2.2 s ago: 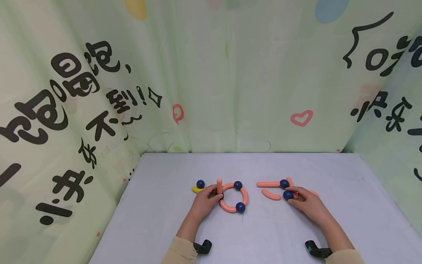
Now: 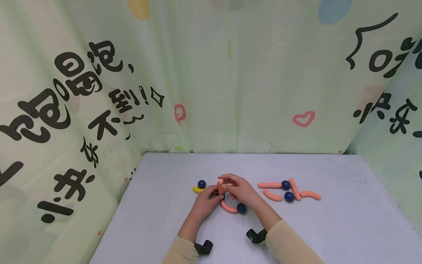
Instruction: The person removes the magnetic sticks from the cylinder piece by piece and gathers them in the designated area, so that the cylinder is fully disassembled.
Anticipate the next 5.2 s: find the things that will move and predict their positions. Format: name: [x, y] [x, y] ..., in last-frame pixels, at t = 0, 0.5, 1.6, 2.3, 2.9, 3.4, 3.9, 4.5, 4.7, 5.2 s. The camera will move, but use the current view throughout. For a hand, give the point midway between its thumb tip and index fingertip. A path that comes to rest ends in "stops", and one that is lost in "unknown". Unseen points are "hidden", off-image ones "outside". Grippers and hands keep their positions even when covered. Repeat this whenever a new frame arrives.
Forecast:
straight pink magnetic stick: [221, 187] [221, 187] [235, 182] [258, 181] [292, 177] [303, 178] stops
right hand: [225, 180] [225, 177] [240, 174] [259, 174] [292, 170] [302, 172] [302, 176] stops

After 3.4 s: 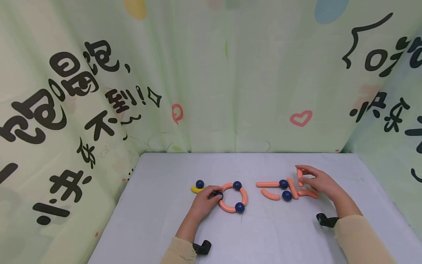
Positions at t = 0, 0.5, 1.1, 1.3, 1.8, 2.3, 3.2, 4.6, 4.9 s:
left hand: [228, 190] [228, 191] [228, 191] [228, 191] [228, 191] [232, 197] [237, 208] stops
right hand: [300, 171] [299, 175] [297, 176] [297, 177] [297, 174] [276, 181] [242, 206] stops

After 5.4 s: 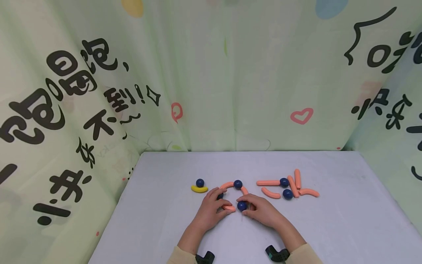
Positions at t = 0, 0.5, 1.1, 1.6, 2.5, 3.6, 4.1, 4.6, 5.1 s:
curved pink magnetic stick: [229, 208] [228, 207] [226, 207] [229, 207] [230, 208] [245, 202] [275, 203] [285, 206] [286, 207]
left hand: [237, 206] [237, 203] [229, 195] stops
right hand: [244, 204] [242, 201] [233, 204] [237, 204] [235, 205] [249, 199] [278, 198] [288, 201] [289, 202]

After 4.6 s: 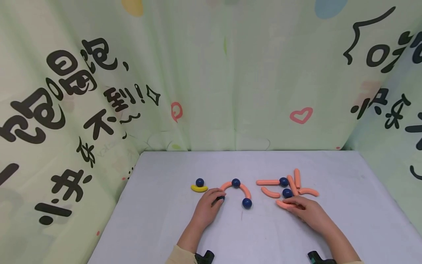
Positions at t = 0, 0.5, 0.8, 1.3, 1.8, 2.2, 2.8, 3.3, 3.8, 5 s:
dark blue magnetic ball: [247, 203] [247, 203] [247, 203] [247, 203] [247, 203] [247, 203] [247, 203] [246, 202] [246, 196] [275, 165]
right hand: [288, 201] [289, 201] [289, 201] [277, 201] [256, 201] [250, 200] [247, 201] [246, 201] [248, 195] [277, 164]

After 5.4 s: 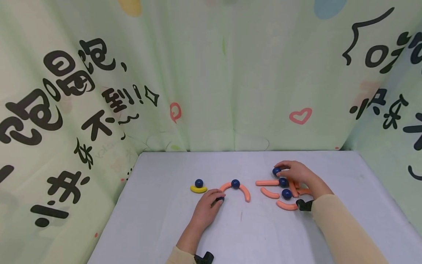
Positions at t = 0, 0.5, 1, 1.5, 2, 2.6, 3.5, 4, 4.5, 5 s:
curved pink magnetic stick: [246, 192] [246, 192] [246, 192] [246, 192] [245, 193] [245, 193] [253, 184] [262, 174] stops
right hand: [280, 170] [280, 170] [266, 172] [246, 183] [244, 185] [244, 185] [251, 174] [262, 165] stops

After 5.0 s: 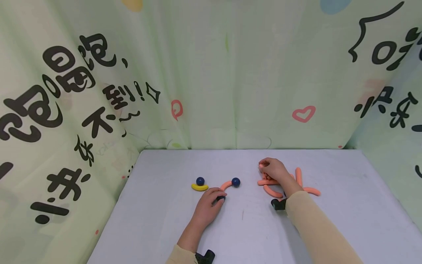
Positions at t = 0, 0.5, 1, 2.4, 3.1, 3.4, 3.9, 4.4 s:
dark blue magnetic ball: [235, 182] [235, 182] [235, 182] [238, 181] [240, 179] [247, 173] [266, 167] [273, 170]
right hand: [264, 165] [265, 163] [256, 168] [237, 180] [240, 177] [247, 171] [267, 164] [275, 168]

